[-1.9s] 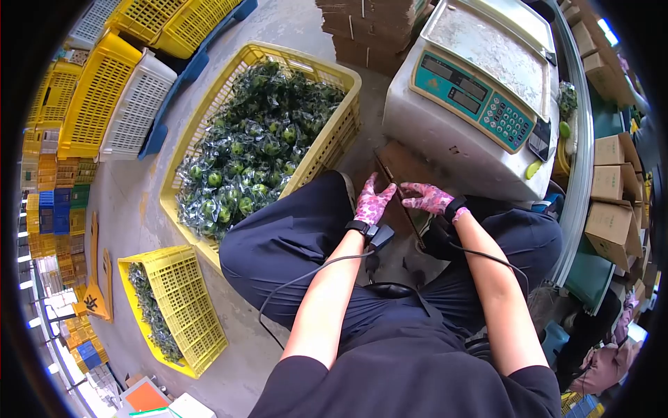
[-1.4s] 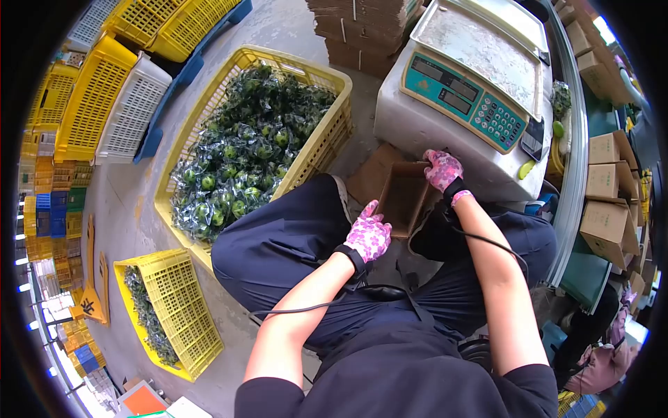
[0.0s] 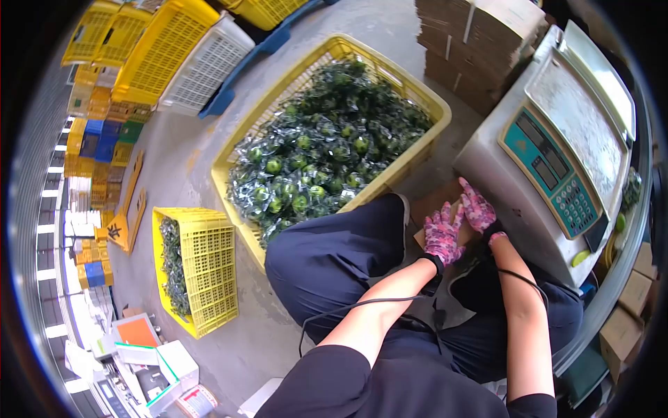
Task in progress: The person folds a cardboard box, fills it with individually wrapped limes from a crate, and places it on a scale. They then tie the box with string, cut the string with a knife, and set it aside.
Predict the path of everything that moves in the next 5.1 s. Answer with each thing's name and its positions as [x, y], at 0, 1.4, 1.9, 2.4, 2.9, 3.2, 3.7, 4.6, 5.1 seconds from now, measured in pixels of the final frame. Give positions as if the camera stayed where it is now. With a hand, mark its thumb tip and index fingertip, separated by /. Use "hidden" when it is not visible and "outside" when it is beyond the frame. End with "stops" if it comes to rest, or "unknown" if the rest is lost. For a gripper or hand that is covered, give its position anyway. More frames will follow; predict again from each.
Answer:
cardboard box with green print: [449, 226] [234, 183] [261, 165] [235, 182] [241, 178] [263, 165] [304, 162] [566, 122] [610, 124]
bunch of wrapped limes: hidden [294, 183] [205, 150] [234, 187] [240, 179] [257, 172] hidden hidden hidden
bunch of wrapped limes: hidden hidden hidden hidden [285, 149] [267, 91] [374, 74] [603, 125] [621, 121]
left hand: [461, 243]/[455, 204] [216, 218]/[223, 199] [230, 204]/[239, 186] [240, 206]/[249, 193] [240, 197]/[249, 186] [238, 197]/[246, 187] [274, 189]/[281, 180] [495, 59]/[539, 88] [561, 73]/[556, 58]
right hand: [463, 197]/[463, 178] [290, 196]/[291, 181] [196, 139]/[207, 129] [289, 174]/[286, 137] [291, 168]/[286, 148] [268, 105]/[270, 92] [231, 181]/[220, 151] [634, 121]/[625, 101] unknown

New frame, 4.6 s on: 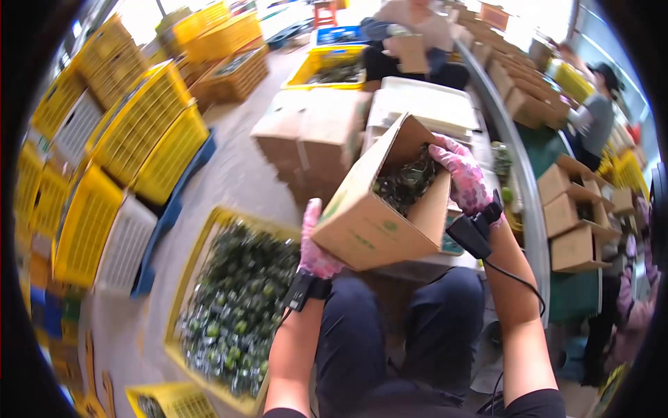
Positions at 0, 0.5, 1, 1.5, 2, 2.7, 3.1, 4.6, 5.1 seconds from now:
cardboard box with green print: [384, 199] [434, 153] [434, 153] [434, 153] [434, 153] [434, 153] [434, 153] [435, 153] [483, 143]
bunch of wrapped limes: [405, 183] [435, 148] [435, 148] hidden hidden hidden hidden hidden hidden
wrapped lime: hidden hidden hidden hidden [246, 322] [430, 161] [442, 138] hidden hidden
left hand: [310, 202]/[348, 197] [372, 157]/[366, 147] [283, 326]/[267, 317] [281, 328]/[276, 329] [232, 316]/[233, 313] [312, 210]/[354, 204] [325, 208]/[352, 205] [410, 155]/[395, 131] [455, 137]/[459, 146]
right hand: [432, 149]/[422, 139] [486, 153]/[497, 137] [476, 208]/[478, 192] [445, 225]/[437, 216] [443, 225]/[437, 215] [413, 175]/[428, 149] [491, 138]/[484, 128] [464, 163]/[455, 153] [506, 154]/[504, 141]

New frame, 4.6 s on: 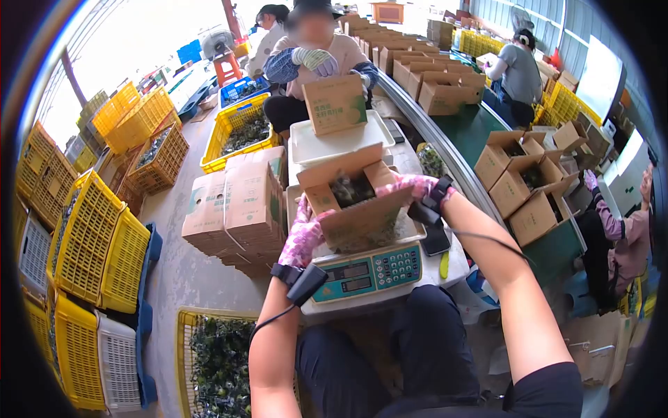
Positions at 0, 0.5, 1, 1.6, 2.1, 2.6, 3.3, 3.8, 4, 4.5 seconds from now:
cardboard box with green print: [355, 201] [391, 173] [464, 124] [472, 130] [478, 135] stops
cardboard box with green print: [368, 341] [368, 341] [368, 341] [368, 341] [368, 341] [363, 350] hidden outside [339, 400] [361, 369]
left hand: [329, 216]/[309, 192] [366, 184]/[376, 185] [451, 118]/[458, 126] [439, 231]/[442, 225] [338, 353]/[323, 356] [344, 363]/[342, 355] unknown
right hand: [388, 197]/[377, 189] [430, 167]/[423, 154] [515, 249]/[516, 242] [509, 243]/[509, 236] [514, 246]/[511, 239] [446, 276]/[436, 268] [340, 411]/[325, 411] [366, 405]/[340, 404] [366, 386]/[351, 376] [365, 375]/[353, 354]

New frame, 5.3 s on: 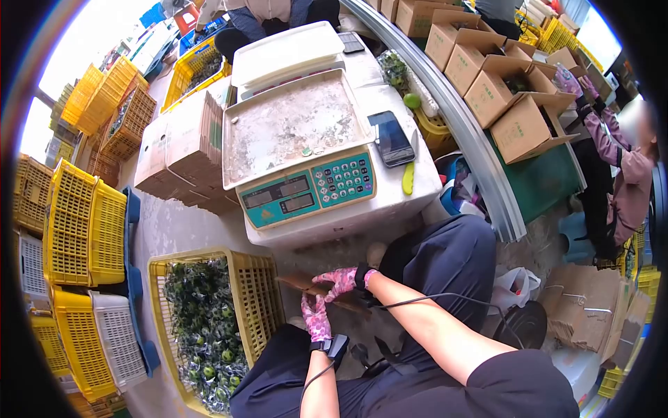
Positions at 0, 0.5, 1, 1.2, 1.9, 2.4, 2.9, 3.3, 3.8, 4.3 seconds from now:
cardboard box with green print: [324, 293] [312, 294] [316, 291] [319, 285] [326, 286] [317, 281] outside outside outside outside
bunch of wrapped limes: hidden hidden hidden hidden hidden hidden hidden hidden [225, 407] [172, 389]
left hand: [319, 296]/[308, 290] [328, 305]/[306, 293] [327, 325]/[316, 323] [318, 306]/[307, 285] [342, 294]/[308, 289] [329, 301]/[292, 285] outside outside outside outside
right hand: [326, 303]/[312, 281] [318, 297]/[303, 275] [319, 261]/[312, 256] [322, 277]/[317, 263] [296, 270]/[303, 266] [299, 257]/[295, 256] [170, 313]/[147, 290] [239, 411]/[203, 404] [238, 410]/[222, 406] [163, 388]/[157, 383]

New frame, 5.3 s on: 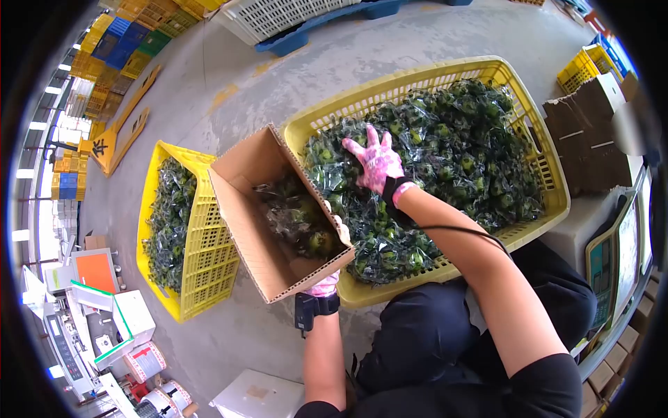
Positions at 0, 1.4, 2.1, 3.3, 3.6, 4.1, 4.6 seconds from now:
cardboard box with green print: [280, 214] [376, 196] [454, 226] [621, 296] [643, 294] [645, 287] [645, 287]
bunch of wrapped limes: [367, 162] [394, 220] [449, 223] [618, 291] hidden hidden hidden
left hand: [286, 238]/[308, 210] [331, 236]/[351, 211] [386, 222]/[417, 198] [616, 258]/[622, 266] [642, 251]/[638, 258] [646, 233]/[644, 229] [653, 238]/[649, 234]
right hand: [363, 181]/[346, 141] [407, 252]/[405, 227] [540, 286]/[533, 256] unknown

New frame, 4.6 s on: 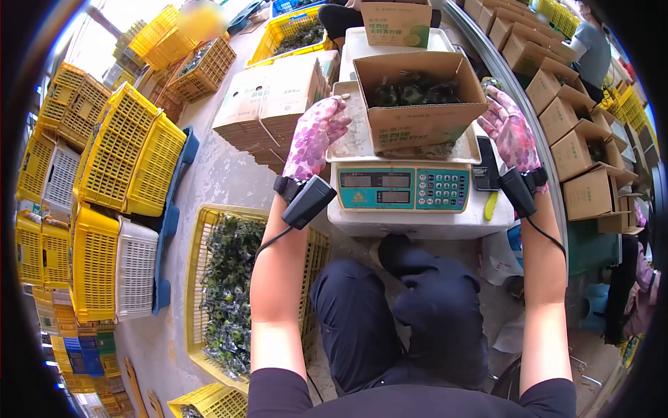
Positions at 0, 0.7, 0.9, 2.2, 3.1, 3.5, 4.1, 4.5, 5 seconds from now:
cardboard box with green print: [550, 86] [550, 86] [550, 86] hidden [559, 113] [547, 86] hidden hidden hidden
cardboard box with green print: [420, 102] [412, 102] [412, 99] hidden [573, 91] [558, 67] hidden hidden hidden
open cardboard box of limes: [595, 192] [595, 192] [595, 192] [595, 192] [598, 229] [590, 195] hidden hidden hidden
open cardboard box of limes: [579, 149] [579, 149] [579, 149] [579, 149] [591, 184] [580, 148] hidden hidden hidden
open cardboard box of limes: [564, 115] [564, 115] [564, 115] [564, 115] [575, 148] [563, 114] hidden hidden hidden
left hand: [330, 103]/[339, 100] [350, 100]/[362, 102] [364, 93]/[380, 106] [427, 203]/[439, 206] [400, 245]/[412, 244] [395, 245]/[405, 241] [230, 349]/[242, 338] [270, 402]/[276, 394] [266, 394]/[264, 384]
right hand: [503, 95]/[488, 90] [454, 83]/[437, 82] [453, 88]/[438, 84] [619, 235]/[609, 226] [624, 243]/[602, 233] [618, 198]/[601, 194] [466, 218]/[450, 207] [382, 238]/[358, 225] [404, 235]/[392, 225]

